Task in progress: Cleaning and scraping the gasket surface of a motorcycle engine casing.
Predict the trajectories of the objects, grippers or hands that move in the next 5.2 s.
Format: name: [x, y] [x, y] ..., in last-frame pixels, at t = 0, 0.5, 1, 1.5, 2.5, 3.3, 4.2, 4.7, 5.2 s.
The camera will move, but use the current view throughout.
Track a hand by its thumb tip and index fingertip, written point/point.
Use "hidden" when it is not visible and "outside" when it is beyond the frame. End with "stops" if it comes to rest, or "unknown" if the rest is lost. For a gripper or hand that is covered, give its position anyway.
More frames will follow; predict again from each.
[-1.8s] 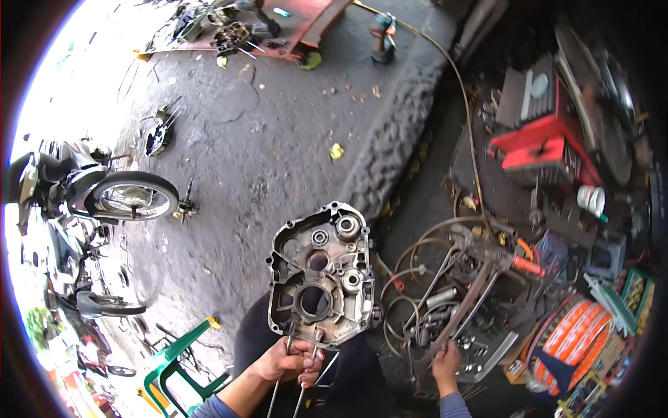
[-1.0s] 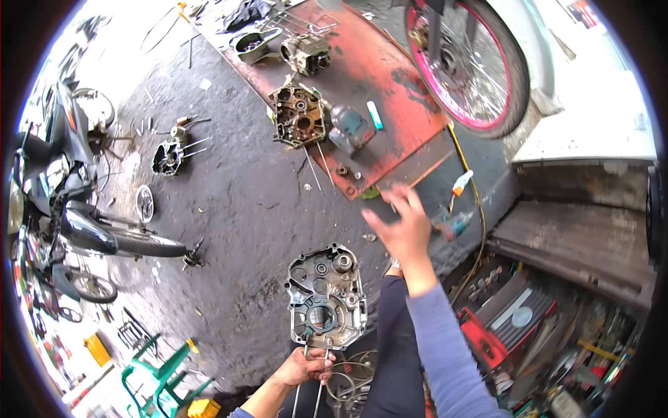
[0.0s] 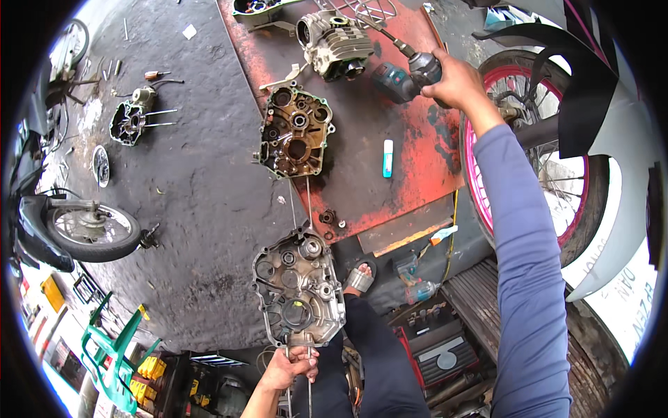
silver crankcase half with two long studs: [299, 289] [292, 285] [286, 285] [290, 295] [384, 207] [380, 203] [378, 198] stops
compact teal cordless driver: [417, 282] [417, 282] [417, 282] [417, 282] [417, 282] [464, 269] [494, 217] [485, 228] [485, 228]
left hand: [316, 362]/[318, 356] [313, 360]/[315, 354] [310, 357]/[313, 352] [310, 363]/[312, 357] [374, 251]/[375, 255] [351, 266]/[340, 248] [330, 308]/[326, 309] [358, 267]/[343, 234] [364, 258]/[357, 241]
right hand: [425, 91]/[434, 53] [422, 99]/[436, 95] [403, 162]/[396, 159] [333, 231]/[343, 216] [376, 349]/[386, 348] [462, 279]/[474, 277] [514, 218]/[523, 215] [443, 244]/[442, 241] [391, 235]/[392, 235]

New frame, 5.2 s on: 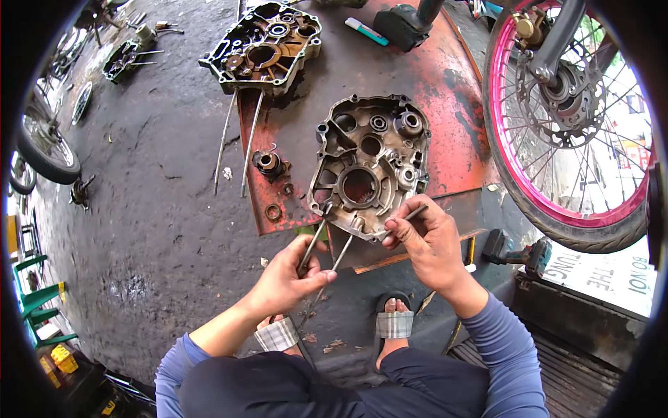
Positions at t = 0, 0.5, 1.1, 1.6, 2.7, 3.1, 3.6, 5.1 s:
silver crankcase half with two long studs: [371, 165] [370, 167] [369, 170] [369, 165] [370, 167] [370, 170] [392, 164] hidden
thin metal scraper blade: [403, 220] [416, 242] [395, 262] [377, 214] [385, 216] [392, 247] hidden hidden
left hand: [334, 275]/[326, 248] [307, 282]/[327, 315] [310, 285]/[322, 318] [308, 283]/[322, 315] [307, 284]/[321, 316] [307, 291]/[327, 315] [240, 337]/[243, 340] outside
right hand: [393, 218]/[394, 221] [405, 237]/[408, 236] [383, 257]/[388, 257] [373, 226]/[375, 221] [374, 231]/[377, 221] [381, 275]/[387, 262] [453, 229]/[442, 217] unknown

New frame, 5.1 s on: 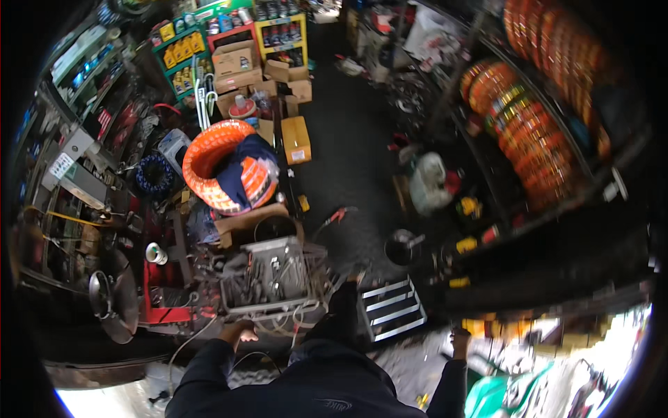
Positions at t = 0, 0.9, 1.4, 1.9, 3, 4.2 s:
dark grey rag: [207, 261] [207, 261] [223, 252] [243, 116] [261, 110] [265, 125]
left hand: [258, 341]/[251, 341] [288, 232]/[290, 235] [254, 270]/[250, 277] [252, 154]/[235, 167] [296, 159]/[282, 167] [310, 183]/[304, 185]
right hand: [453, 327]/[453, 328] [374, 126]/[377, 126] [319, 124]/[320, 123] [296, 180]/[282, 183] [296, 159]/[295, 174] [305, 145]/[301, 151]

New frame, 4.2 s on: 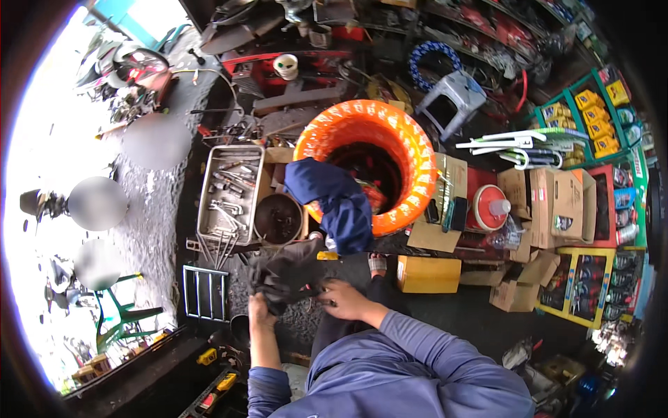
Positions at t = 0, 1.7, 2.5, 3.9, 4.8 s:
dark grey rag: [286, 272] [537, 412] [573, 391] [614, 347] [616, 352]
left hand: [260, 287]/[267, 278] [535, 403]/[538, 396] [585, 380]/[580, 385] [611, 343]/[609, 343] [614, 353]/[613, 354]
right hand: [326, 304]/[318, 295] [525, 395]/[531, 391] [565, 371]/[567, 365] [615, 343]/[615, 342] [613, 348]/[613, 348]

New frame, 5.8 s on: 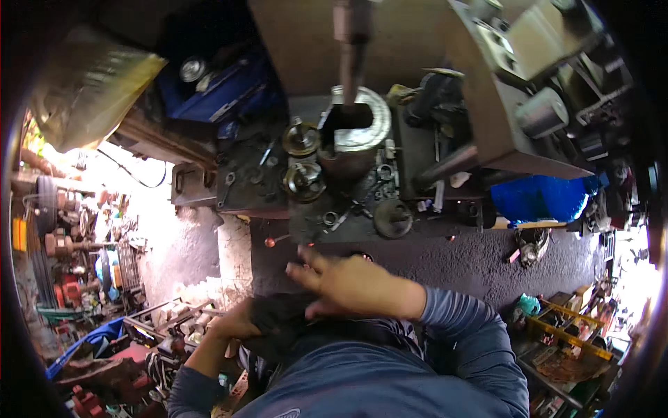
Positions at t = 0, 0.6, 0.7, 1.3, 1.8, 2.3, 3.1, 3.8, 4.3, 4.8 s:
dark grey rag: [280, 319] [293, 292] [309, 284] [324, 279] [313, 287] [307, 290] [302, 298] [288, 302] [218, 291] [197, 316]
left hand: [277, 335]/[287, 307] [306, 324]/[305, 291] [316, 318]/[314, 299] [323, 304]/[312, 275] [314, 309]/[299, 284] [300, 309]/[300, 287] [290, 305]/[295, 294] [236, 325]/[261, 299] [188, 293]/[194, 278] [159, 271]/[156, 271]
right hand: [313, 315]/[297, 270] [303, 331]/[293, 296] [327, 322]/[318, 293] [394, 122]/[395, 122] [399, 106]/[395, 102] [351, 293]/[352, 266] [302, 305]/[310, 304] [299, 303]/[293, 304] [228, 294]/[217, 281] [190, 292]/[177, 287]

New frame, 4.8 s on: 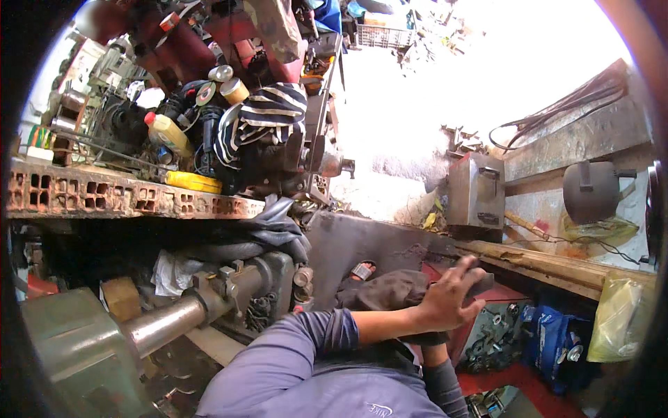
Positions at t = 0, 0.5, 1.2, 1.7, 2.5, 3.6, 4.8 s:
dark grey rag: [402, 295] [422, 308] [434, 332] [375, 311] [422, 300] [425, 313] [427, 264]
black and white striped cloth: [263, 118] [263, 118] [263, 118] [263, 118] [263, 118] [241, 104] [260, 116]
left hand: [481, 294]/[475, 262] [515, 400]/[537, 383] [419, 329]/[430, 317] [411, 343]/[424, 327] [312, 347]/[311, 342] [211, 95]/[218, 90] [398, 242]/[401, 238]
right hand: [428, 283]/[438, 264] [481, 317]/[499, 299] [413, 335]/[421, 320] [384, 324]/[389, 312] [424, 302]/[428, 295] [423, 321]/[433, 318] [408, 280]/[422, 282]

